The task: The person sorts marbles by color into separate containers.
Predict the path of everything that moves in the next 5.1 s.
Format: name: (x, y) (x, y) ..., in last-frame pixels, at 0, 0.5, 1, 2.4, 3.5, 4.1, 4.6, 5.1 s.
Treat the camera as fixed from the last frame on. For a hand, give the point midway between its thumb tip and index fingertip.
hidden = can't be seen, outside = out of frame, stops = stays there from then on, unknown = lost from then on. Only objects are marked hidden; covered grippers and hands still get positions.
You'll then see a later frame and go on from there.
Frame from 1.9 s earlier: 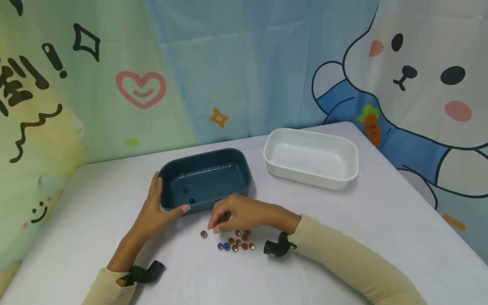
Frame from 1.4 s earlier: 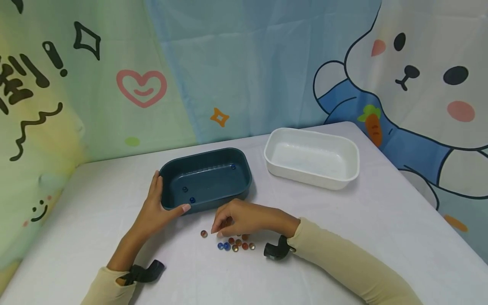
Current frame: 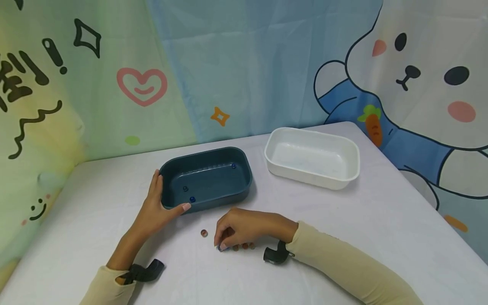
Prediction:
blue glass marble: (220, 247) hidden hidden (222, 227) hidden hidden hidden hidden
right hand: (226, 244) (225, 246) (230, 246) (227, 223) (229, 182) (231, 175) (230, 169) (229, 160)

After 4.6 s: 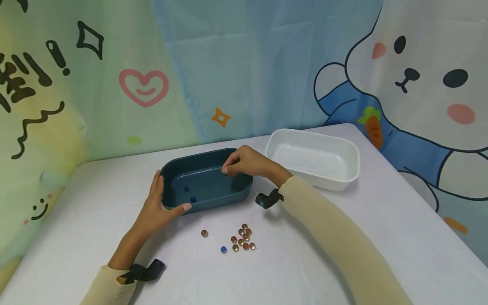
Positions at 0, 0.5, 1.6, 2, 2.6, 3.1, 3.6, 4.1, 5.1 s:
blue glass marble: hidden hidden (224, 154) (199, 200) stops
right hand: (231, 170) (230, 161) (229, 151) (228, 153) (229, 154) (230, 156) (223, 162) (215, 179) (225, 229)

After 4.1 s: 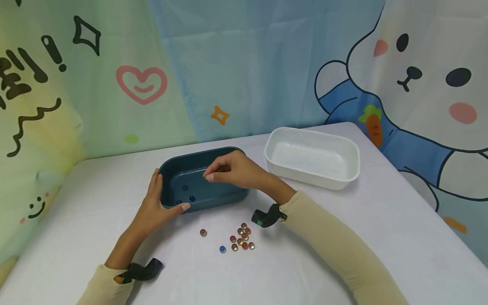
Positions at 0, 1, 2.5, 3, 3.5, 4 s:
right hand: (214, 178) (224, 228) (227, 247) stops

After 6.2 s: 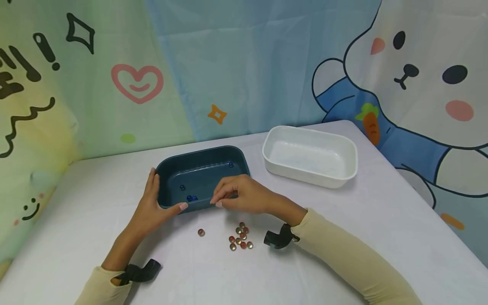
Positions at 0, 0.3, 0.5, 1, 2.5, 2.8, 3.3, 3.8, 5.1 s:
right hand: (222, 202) (222, 193) (222, 186) (225, 173) (220, 152) (219, 153) (219, 153) (220, 154) (254, 169)

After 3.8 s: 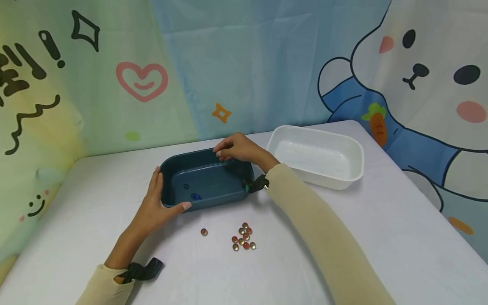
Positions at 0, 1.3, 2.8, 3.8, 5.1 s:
white plastic container: (316, 158) (316, 158) (314, 158) (307, 167) (305, 172)
right hand: (223, 153) (258, 169) (349, 158) (344, 164) (342, 166)

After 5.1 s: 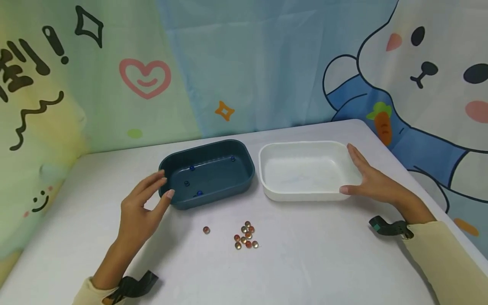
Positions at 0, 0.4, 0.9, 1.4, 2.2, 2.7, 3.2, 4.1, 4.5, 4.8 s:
reddish-brown glass marble: (206, 230) (206, 230) (206, 230) (208, 232) (220, 228) (234, 215) (245, 195) (252, 164) (262, 159) (264, 156)
left hand: (177, 185) (198, 218) (213, 228) (219, 231) (231, 226) (242, 213) (253, 192) (259, 164) (268, 159) (269, 155)

